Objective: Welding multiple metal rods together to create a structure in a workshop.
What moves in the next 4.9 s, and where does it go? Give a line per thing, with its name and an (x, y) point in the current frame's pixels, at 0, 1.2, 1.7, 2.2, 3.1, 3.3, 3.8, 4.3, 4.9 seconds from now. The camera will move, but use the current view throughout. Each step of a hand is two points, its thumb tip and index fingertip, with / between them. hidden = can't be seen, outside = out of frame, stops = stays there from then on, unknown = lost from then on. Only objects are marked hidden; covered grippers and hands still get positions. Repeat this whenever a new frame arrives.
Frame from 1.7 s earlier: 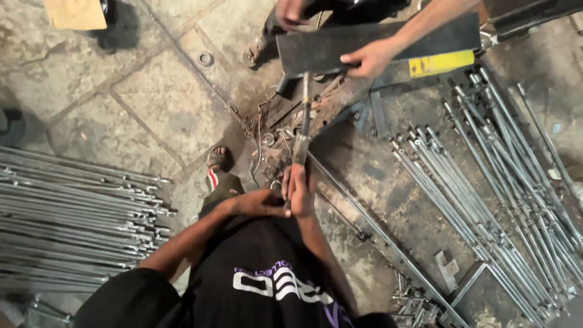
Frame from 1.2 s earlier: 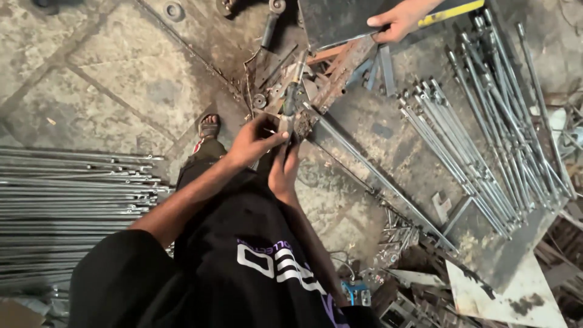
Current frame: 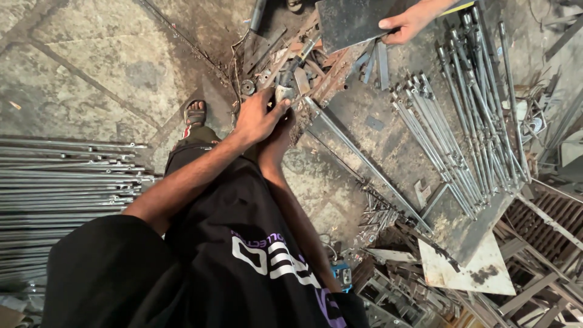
MIG welding torch: (286, 87) (286, 89) (290, 88) (293, 87) (288, 89) (289, 89) (289, 88) (290, 87) (292, 133)
left hand: (288, 103)/(275, 95) (289, 105)/(276, 101) (293, 103)/(277, 98) (295, 101)/(280, 94) (292, 101)/(282, 99) (291, 100)/(283, 97) (293, 101)/(280, 94) (294, 99)/(280, 93) (289, 158)/(279, 151)
right hand: (279, 116)/(280, 103) (272, 115)/(285, 105) (280, 113)/(287, 103) (280, 113)/(291, 104) (268, 114)/(292, 106) (272, 113)/(292, 106) (273, 112)/(293, 102) (285, 112)/(293, 102) (286, 159)/(299, 139)

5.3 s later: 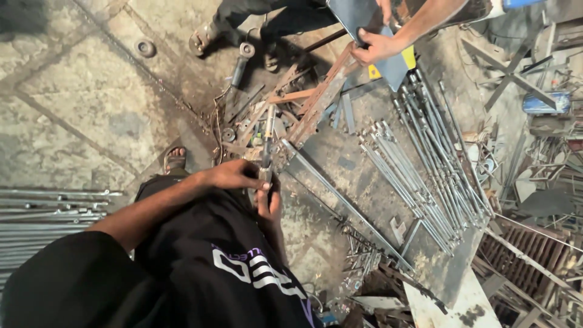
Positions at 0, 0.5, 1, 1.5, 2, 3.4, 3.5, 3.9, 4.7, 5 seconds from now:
MIG welding torch: (266, 169) (268, 172) (263, 171) (265, 168) (304, 189) (297, 207) (281, 196) (262, 181) (247, 176) (247, 177)
right hand: (261, 191)/(273, 172) (260, 191)/(270, 172) (259, 192)/(270, 173) (258, 188)/(267, 170) (294, 196)/(292, 192) (304, 226)/(299, 221) (292, 215)/(286, 217) (275, 192)/(268, 197) (257, 184)/(251, 190) (256, 185)/(252, 190)

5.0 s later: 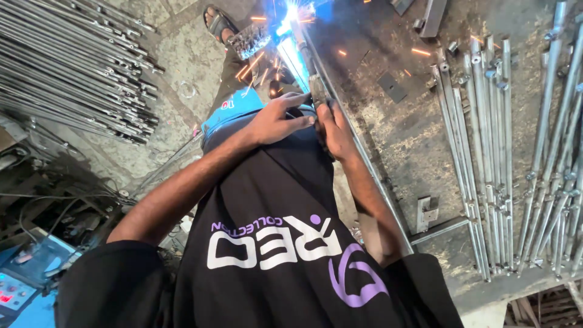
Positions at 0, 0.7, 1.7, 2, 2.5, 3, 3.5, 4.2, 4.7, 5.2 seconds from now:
MIG welding torch: (317, 88) (319, 93) (324, 95) (331, 107) (337, 162) (317, 205) (326, 189) (326, 168) (333, 164) (331, 157)
left hand: (309, 122)/(306, 96) (311, 126)/(313, 107) (315, 130)/(313, 100) (320, 138)/(326, 118) (315, 159)/(320, 140) (305, 157)/(310, 150) (304, 185)/(315, 173) (301, 175)/(313, 156) (306, 177)/(324, 158) (299, 167)/(321, 148)
right hand: (323, 106)/(316, 108) (324, 109)/(318, 113) (327, 113)/(320, 110) (331, 126)/(326, 117) (327, 181)/(330, 167) (313, 220)/(321, 204) (309, 207)/(316, 192) (314, 187)/(308, 175) (325, 183)/(311, 175) (325, 175)/(311, 169)

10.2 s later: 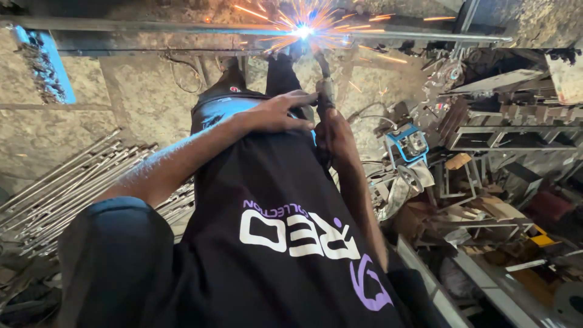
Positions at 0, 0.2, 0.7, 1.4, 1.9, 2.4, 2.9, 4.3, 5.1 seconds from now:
MIG welding torch: (325, 91) (326, 91) (328, 91) (326, 90) (326, 89) (325, 89) (337, 89) (319, 93) (320, 89)
left hand: (310, 128)/(318, 95) (309, 127)/(317, 95) (311, 127)/(320, 94) (310, 126)/(317, 93) (313, 126)/(320, 91) (312, 125)/(322, 92) (317, 128)/(329, 92) (304, 130)/(311, 97) (306, 125)/(313, 91)
right hand: (335, 108)/(325, 122) (336, 109)/(325, 122) (337, 110)/(323, 119) (335, 109)/(323, 119) (335, 107)/(322, 116) (334, 107)/(320, 115) (340, 113)/(324, 96) (328, 112)/(314, 113) (328, 109)/(315, 115)

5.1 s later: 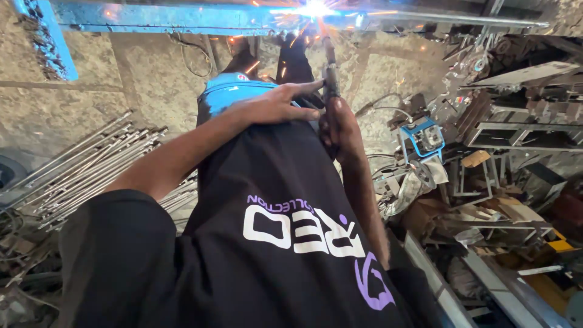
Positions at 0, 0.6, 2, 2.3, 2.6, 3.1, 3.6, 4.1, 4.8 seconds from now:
MIG welding torch: (332, 78) (335, 80) (334, 80) (356, 87) (364, 86) (360, 80) stops
left hand: (316, 117)/(324, 80) (316, 117)/(329, 81) (314, 116)/(326, 82) (336, 119)/(345, 87) (341, 125)/(354, 89) (340, 120)/(352, 85) stops
right hand: (339, 100)/(326, 106) (342, 102)/(327, 99) (342, 102)/(323, 98) (360, 108)/(340, 97) (367, 110)/(347, 99) (367, 105)/(345, 104) stops

